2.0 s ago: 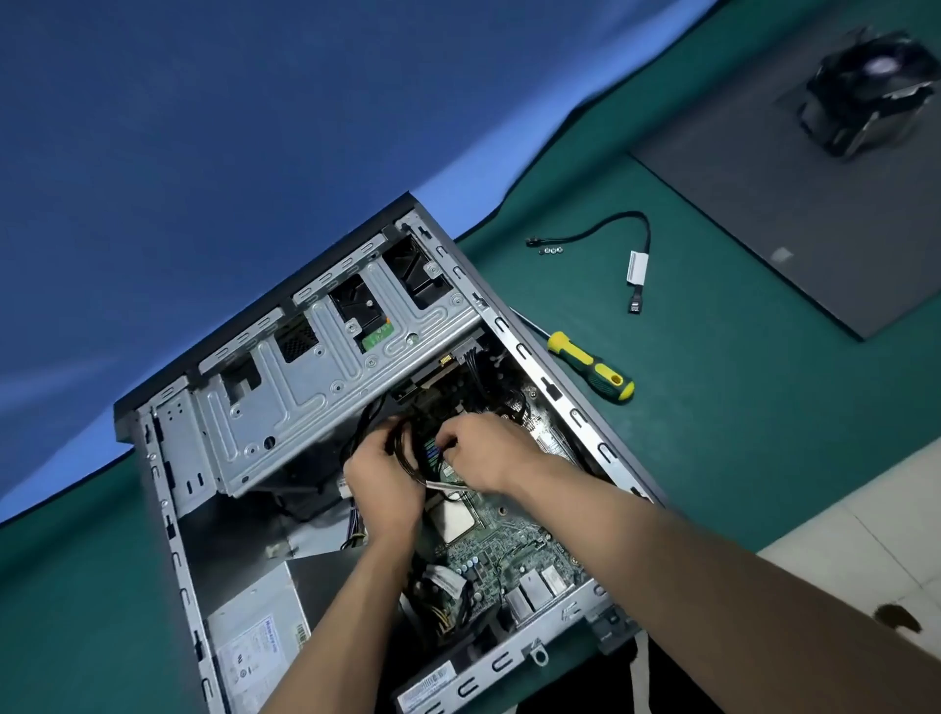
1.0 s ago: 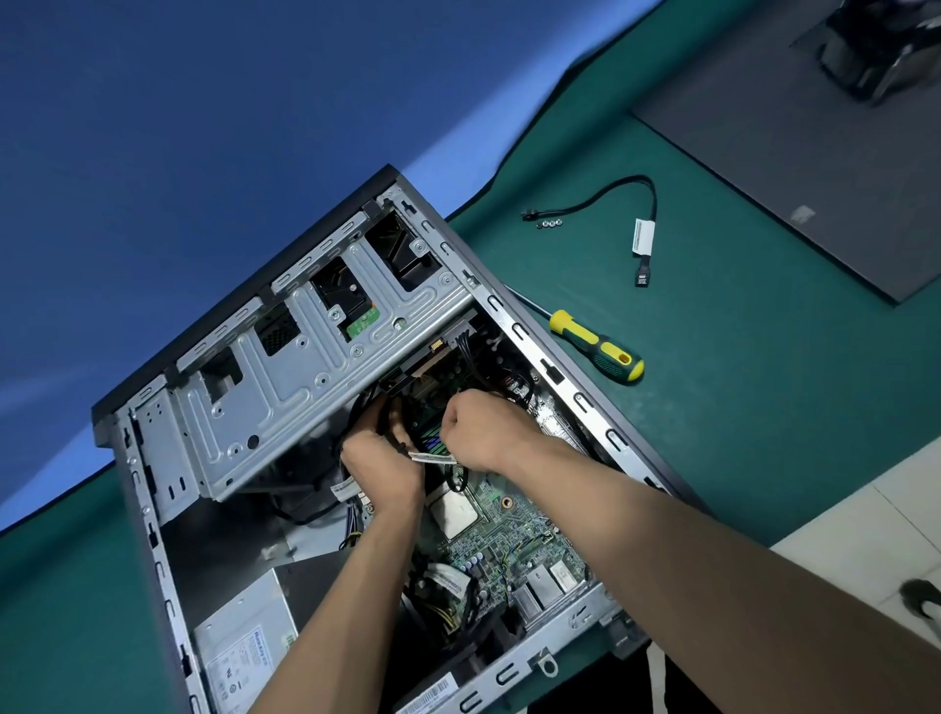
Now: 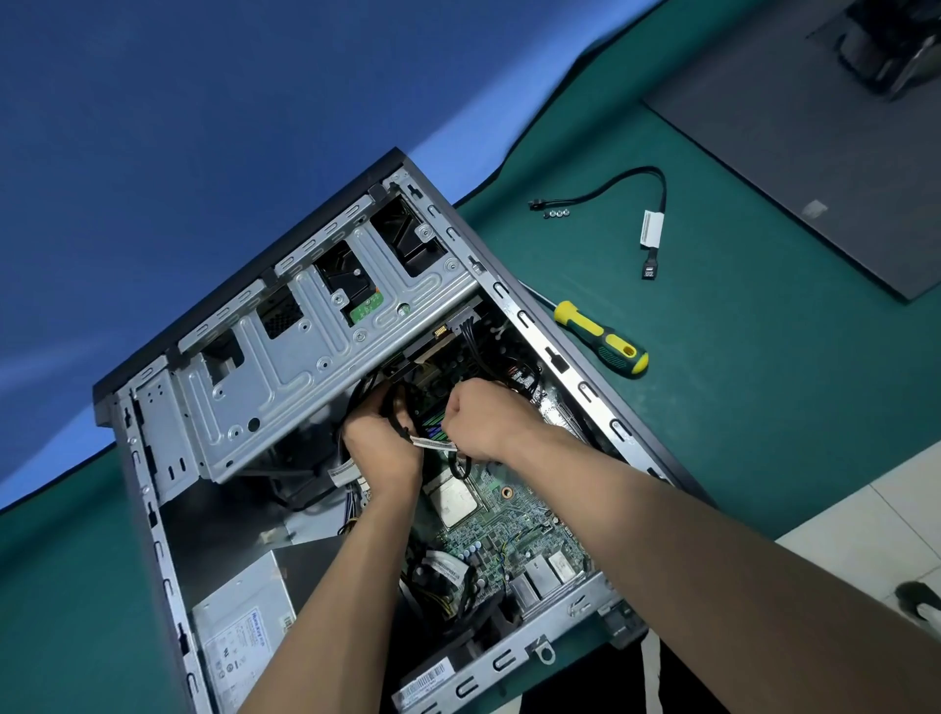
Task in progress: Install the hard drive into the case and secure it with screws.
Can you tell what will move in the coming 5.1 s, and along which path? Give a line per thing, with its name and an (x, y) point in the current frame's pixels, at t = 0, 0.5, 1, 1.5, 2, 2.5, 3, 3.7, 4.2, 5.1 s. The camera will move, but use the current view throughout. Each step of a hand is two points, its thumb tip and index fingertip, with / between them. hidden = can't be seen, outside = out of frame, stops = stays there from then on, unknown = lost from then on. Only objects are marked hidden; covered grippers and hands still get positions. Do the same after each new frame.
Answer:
black SATA cable with white label: (644, 169) (644, 169) (644, 169) (644, 169) (612, 185) (678, 102) (596, 206) (468, 324) (417, 314) (432, 305)
left hand: (382, 418)/(399, 395) (386, 404)/(396, 378) (375, 384)/(388, 388) (456, 218)/(459, 240) (457, 214)/(454, 230) (453, 202)/(458, 232) (417, 257)/(442, 266) (432, 395)/(447, 379) (460, 366)/(463, 381) (466, 366)/(464, 380)
right hand: (454, 418)/(449, 429) (456, 413)/(454, 436) (425, 354)/(417, 381) (564, 171)/(566, 191) (601, 178)/(585, 184) (612, 94)/(607, 96) (505, 123)/(503, 150) (430, 265)/(446, 280) (395, 254)/(434, 290) (435, 236)/(476, 274)

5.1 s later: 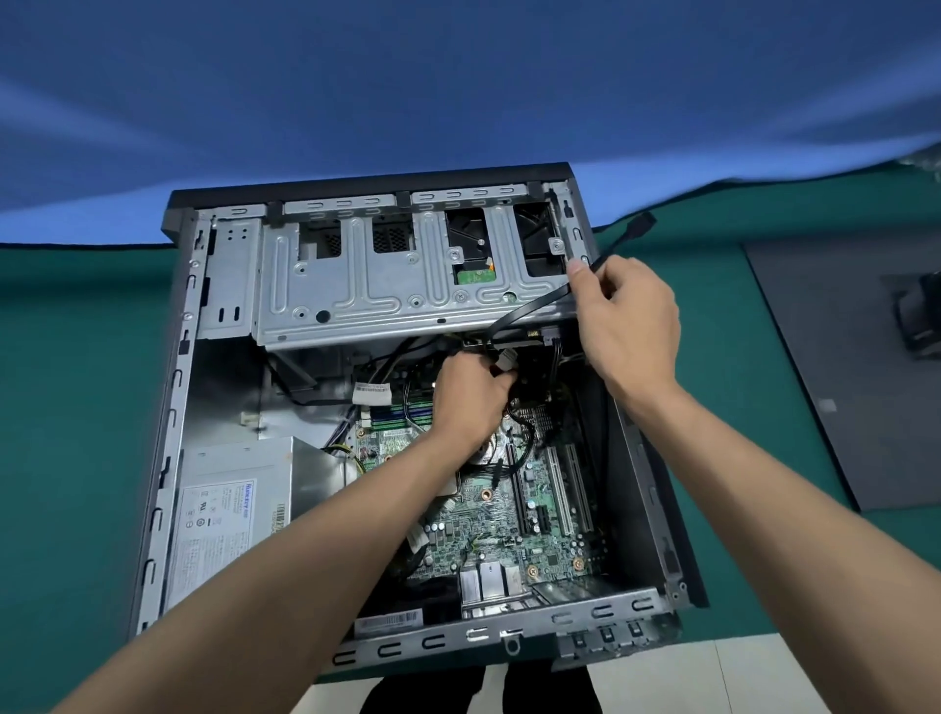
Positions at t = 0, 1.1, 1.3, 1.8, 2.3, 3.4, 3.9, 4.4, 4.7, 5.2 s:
black SATA cable with white label: (529, 308) (538, 315) (532, 309) (531, 305) (535, 304) (542, 310) (540, 311) (551, 320) (552, 314) (538, 306)
left hand: (510, 371)/(499, 381) (522, 402)/(523, 392) (517, 393)/(512, 391) (517, 379)/(506, 387) (520, 377)/(510, 393) (526, 383)/(524, 382) (517, 404)/(514, 409) (516, 398)/(504, 407) (521, 393)/(515, 386) (517, 376)/(505, 376)

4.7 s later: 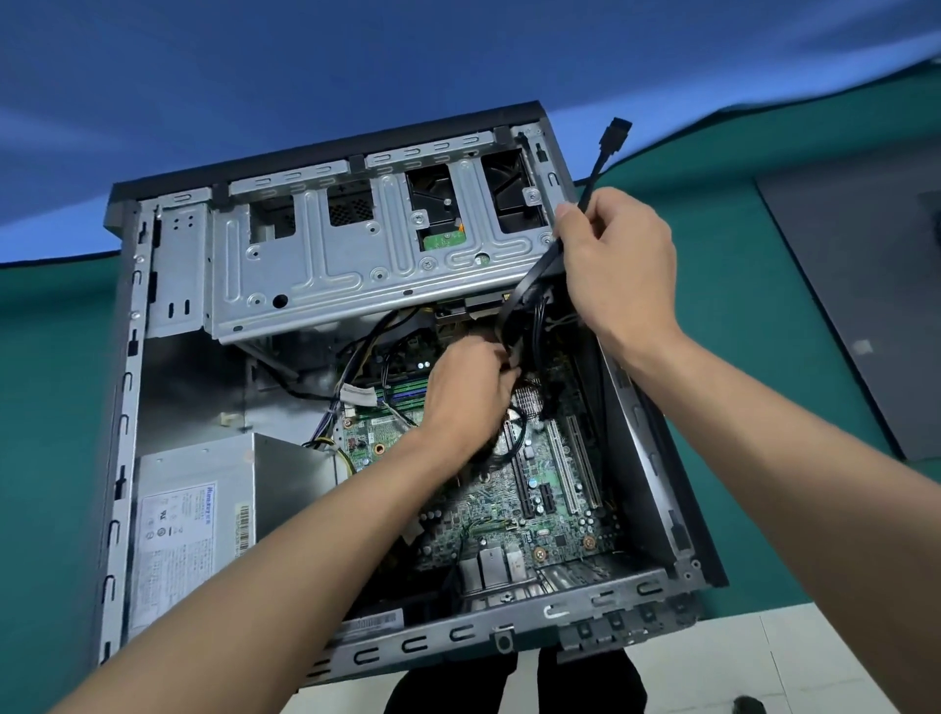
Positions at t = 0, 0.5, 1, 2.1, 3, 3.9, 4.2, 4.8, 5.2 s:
black SATA cable with white label: (535, 274) (519, 267) (519, 264) (518, 269) (524, 267) (451, 287) (434, 287) (479, 270) (532, 286)
left hand: (512, 365)/(507, 358) (508, 348)/(497, 349) (513, 351)/(509, 351) (522, 348)/(514, 350) (523, 376)/(518, 377) (494, 391)/(484, 412) (495, 382)/(498, 392) (510, 359)/(494, 374) (504, 352)/(497, 362)
right hand: (569, 201)/(587, 248) (570, 195)/(584, 245) (570, 194)/(588, 244) (563, 200)/(586, 249) (568, 198)/(589, 244) (512, 398)/(501, 379) (523, 429)/(496, 349) (544, 430)/(536, 387) (533, 438)/(514, 356)

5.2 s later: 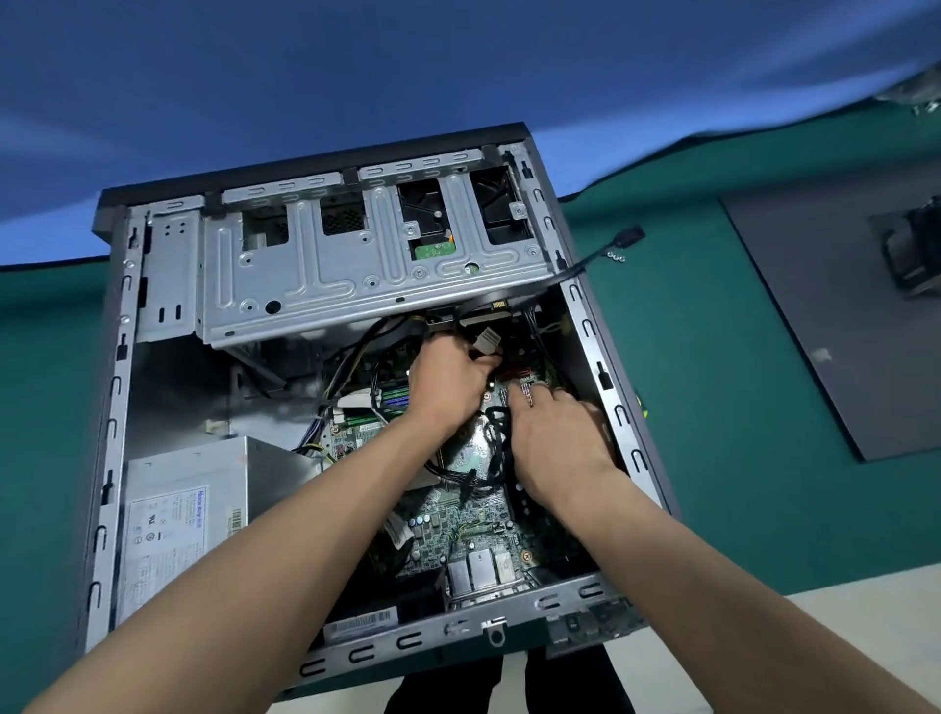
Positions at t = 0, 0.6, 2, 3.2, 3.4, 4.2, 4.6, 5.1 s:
black SATA cable with white label: (518, 296) (552, 285) (556, 281) (549, 290) (545, 290) (509, 328) (519, 365) (522, 361)
left hand: (490, 360)/(483, 369) (503, 351)/(496, 372) (497, 359)/(497, 372) (497, 292)/(512, 301) (494, 298)/(513, 303) (482, 283)/(494, 323) (512, 325)/(524, 344) (515, 319)/(528, 329)
right hand: (520, 442)/(501, 363) (521, 439)/(511, 358) (522, 418)/(517, 378) (611, 235)/(616, 310) (635, 233)/(620, 260) (540, 283)/(517, 272) (542, 295)/(506, 260) (538, 299)/(504, 258)

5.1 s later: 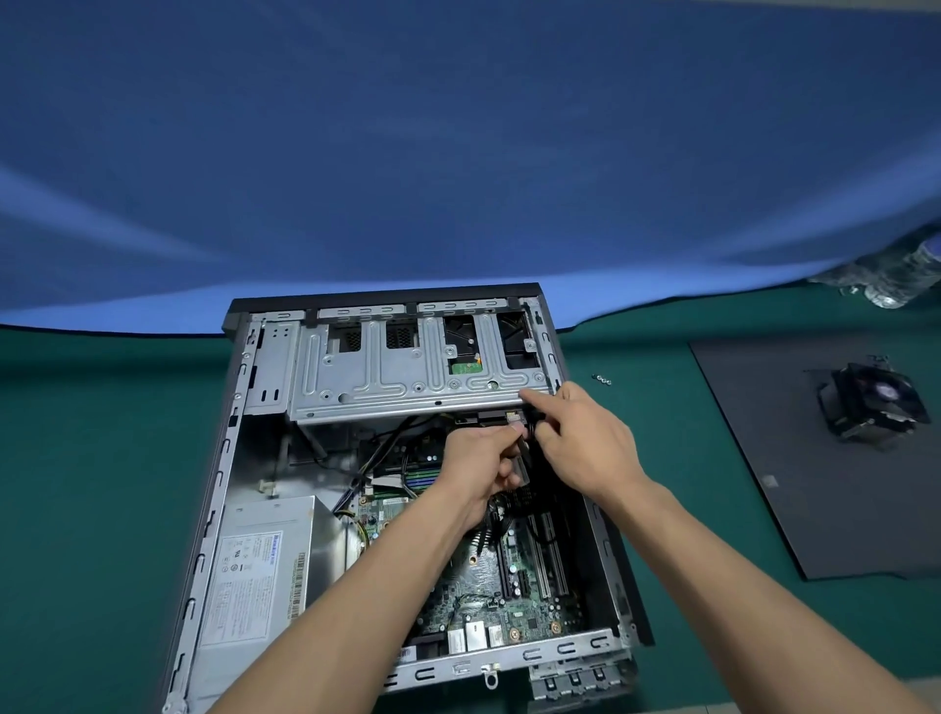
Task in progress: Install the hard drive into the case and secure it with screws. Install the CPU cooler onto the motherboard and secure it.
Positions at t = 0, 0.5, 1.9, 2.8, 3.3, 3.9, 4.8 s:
CPU cooler with black fan: (872, 403) (872, 403) (872, 403) (870, 355) (763, 324) (527, 391) (493, 447)
left hand: (522, 426)/(531, 435) (518, 425)/(527, 433) (696, 409)/(713, 421) (845, 336)/(813, 353) (759, 317)/(724, 322) (452, 361)/(491, 378) (406, 475)/(407, 486)
right hand: (540, 413)/(517, 379) (536, 417)/(519, 384) (818, 414)/(815, 358) (872, 381)/(862, 301) (814, 324)/(815, 239) (498, 420)/(538, 348) (519, 450)/(470, 425)

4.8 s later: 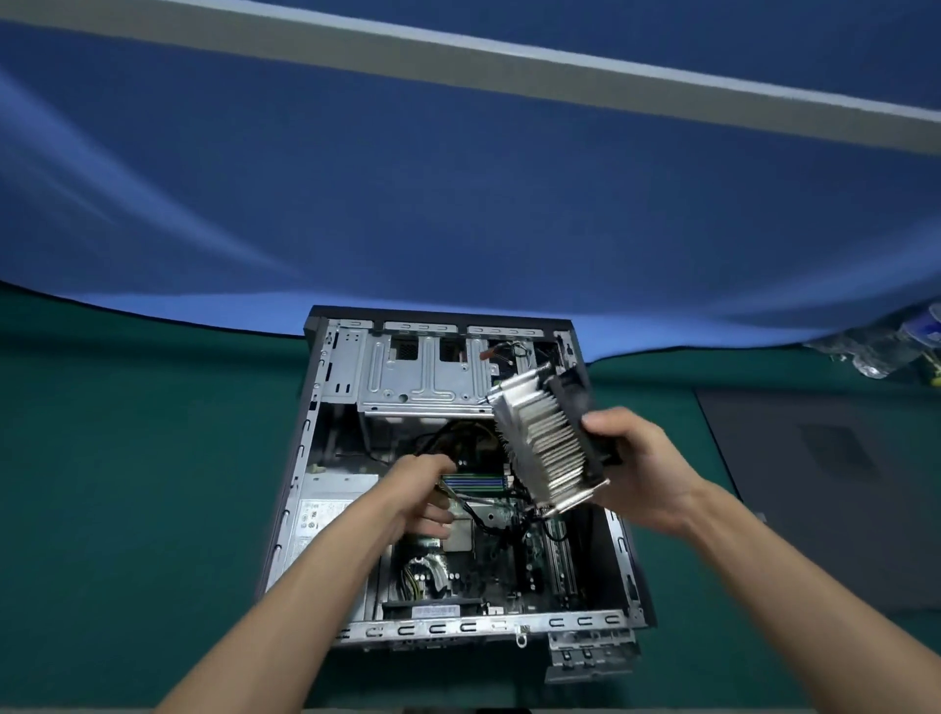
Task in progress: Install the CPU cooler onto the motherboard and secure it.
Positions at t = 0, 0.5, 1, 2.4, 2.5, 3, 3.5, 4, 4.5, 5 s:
CPU cooler with black fan: (551, 439) (534, 500) (483, 495) (448, 525) (450, 526) (460, 520) (462, 526) stops
left hand: (454, 468)/(450, 479) (466, 423)/(471, 436) (458, 435)/(466, 442) (421, 504)/(429, 528) (429, 498)/(432, 519) (412, 476)/(433, 482) (384, 479)/(394, 489) (370, 471)/(374, 480) (383, 481)/(390, 483) (399, 485)/(396, 490)
right hand: (582, 435)/(529, 422) (554, 535)/(518, 456) (461, 528)/(485, 461) (447, 567)/(437, 472) (448, 565)/(438, 471) (457, 555)/(467, 475) (463, 540)/(472, 484) (461, 468)/(447, 465) (442, 469)/(428, 470) (444, 466)/(431, 469)

